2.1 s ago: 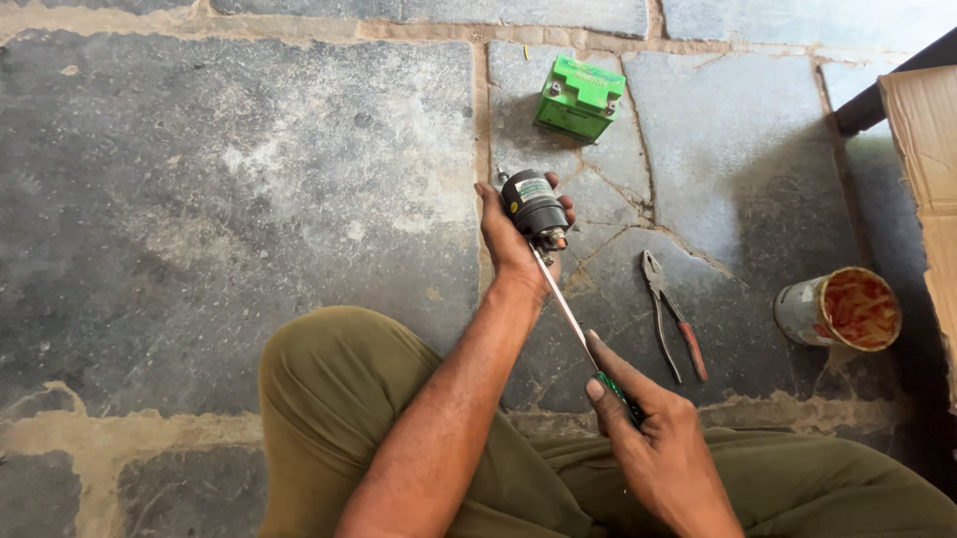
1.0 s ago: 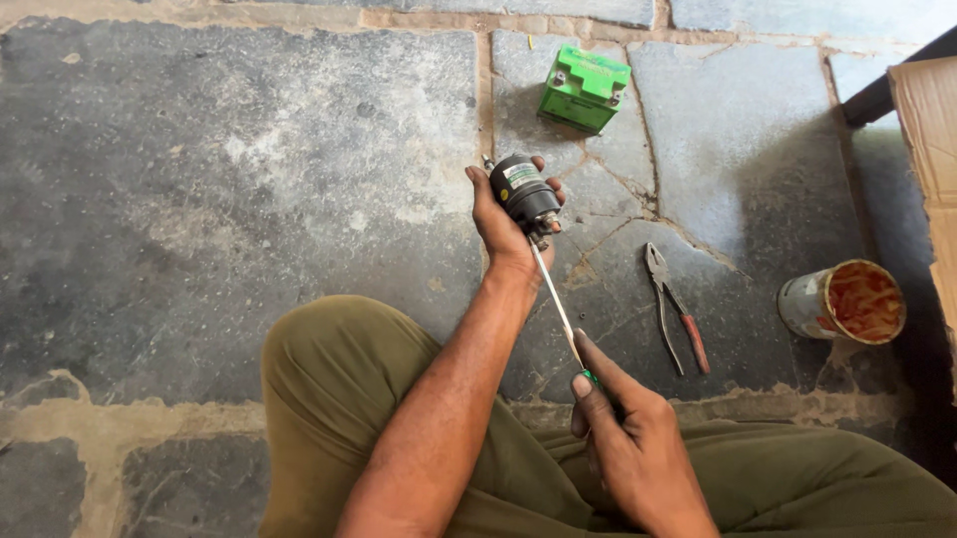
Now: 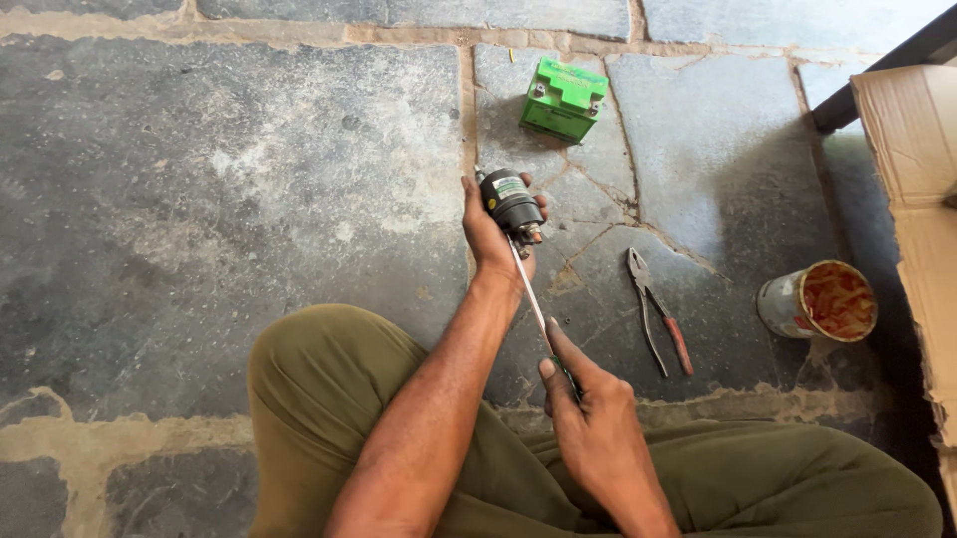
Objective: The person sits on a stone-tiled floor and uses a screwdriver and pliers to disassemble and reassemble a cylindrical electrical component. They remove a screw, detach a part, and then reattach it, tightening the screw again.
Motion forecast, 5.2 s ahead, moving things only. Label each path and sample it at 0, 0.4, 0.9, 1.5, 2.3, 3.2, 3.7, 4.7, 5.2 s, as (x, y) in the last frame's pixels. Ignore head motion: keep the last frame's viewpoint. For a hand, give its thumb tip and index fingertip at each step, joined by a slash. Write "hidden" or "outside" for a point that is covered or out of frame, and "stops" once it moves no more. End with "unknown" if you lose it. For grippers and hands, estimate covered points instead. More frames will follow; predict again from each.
right hand: (549, 370)/(556, 320) (544, 381)/(559, 324) (552, 378)/(561, 325) (552, 380)/(561, 323) (561, 373)/(570, 316) (561, 382)/(567, 321) (570, 379)/(574, 323) (550, 372)/(559, 325) (547, 365)/(557, 316)

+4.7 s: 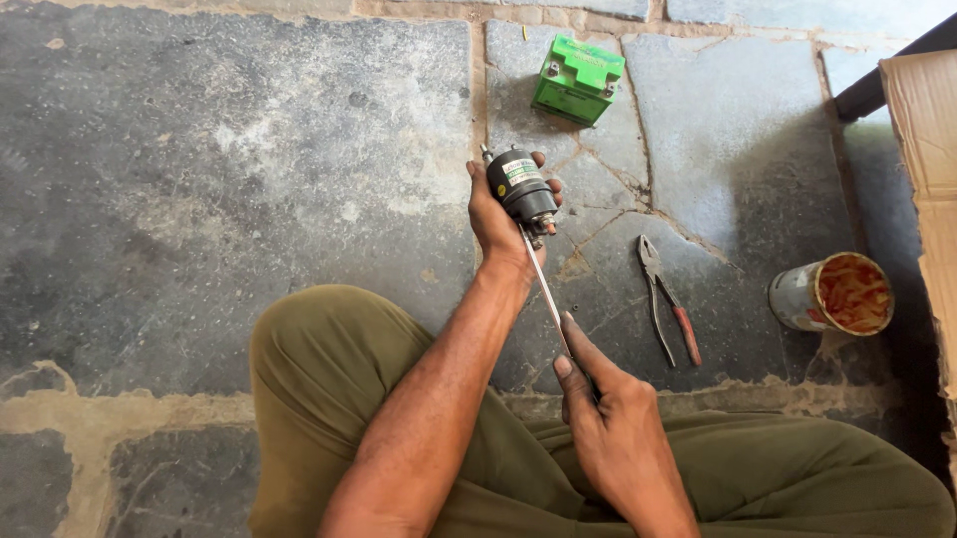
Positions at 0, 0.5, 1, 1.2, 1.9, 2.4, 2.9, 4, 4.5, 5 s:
black cylindrical solenoid: (522, 188) (515, 190) (522, 191) (523, 192) (514, 195) (516, 186) (518, 193) (581, 247) (572, 253) (568, 239)
green-handled screwdriver: (561, 327) (562, 325) (563, 335) (561, 333) (563, 320) (555, 325) (563, 319) (636, 270) stops
left hand: (468, 162)/(535, 155) (463, 172)/(520, 160) (471, 175)/(524, 159) (471, 175)/(524, 158) (460, 177)/(515, 163) (462, 173)/(519, 159) (464, 173)/(521, 167) (573, 190)/(569, 215) (562, 207)/(562, 227) (545, 193)/(567, 215)
right hand: (563, 363)/(572, 317) (560, 356)/(570, 307) (560, 373)/(569, 317) (559, 370)/(568, 316) (565, 352)/(573, 302) (555, 360)/(561, 315) (563, 343)/(571, 304) (611, 262)/(617, 257) (600, 268)/(598, 273) (652, 247)/(651, 242)

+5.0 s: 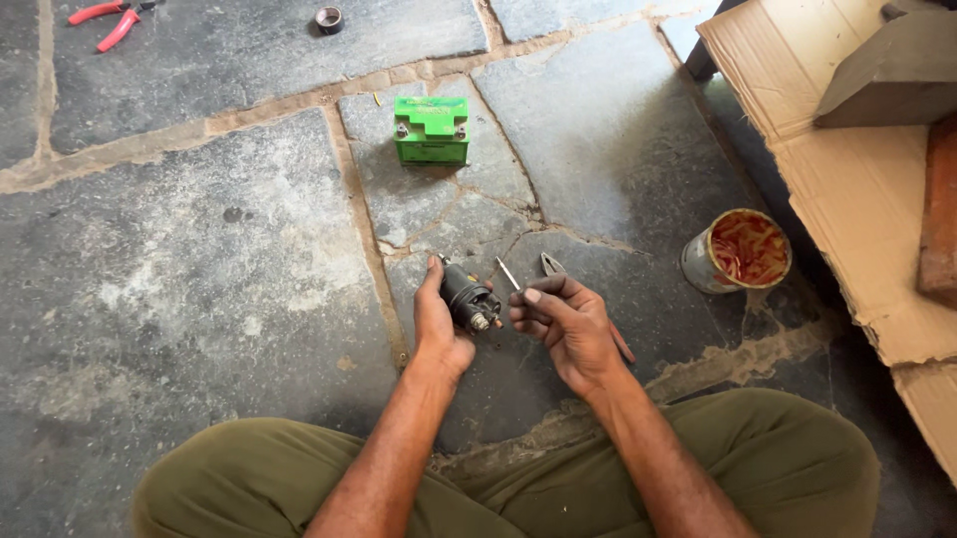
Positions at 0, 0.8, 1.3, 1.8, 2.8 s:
black cylindrical solenoid: (467, 297) (467, 298) (469, 299) (497, 317) (505, 336)
small dark screw: (522, 296) (570, 297) (569, 316) (563, 321) (523, 334)
left hand: (430, 259)/(460, 273) (432, 259)/(460, 272) (434, 259)/(464, 274) (485, 266)/(512, 300) (516, 351)/(497, 307)
right hand: (537, 292)/(536, 287) (585, 303)/(579, 297) (585, 327)/(579, 301) (572, 331)/(570, 310) (532, 341)/(541, 327)

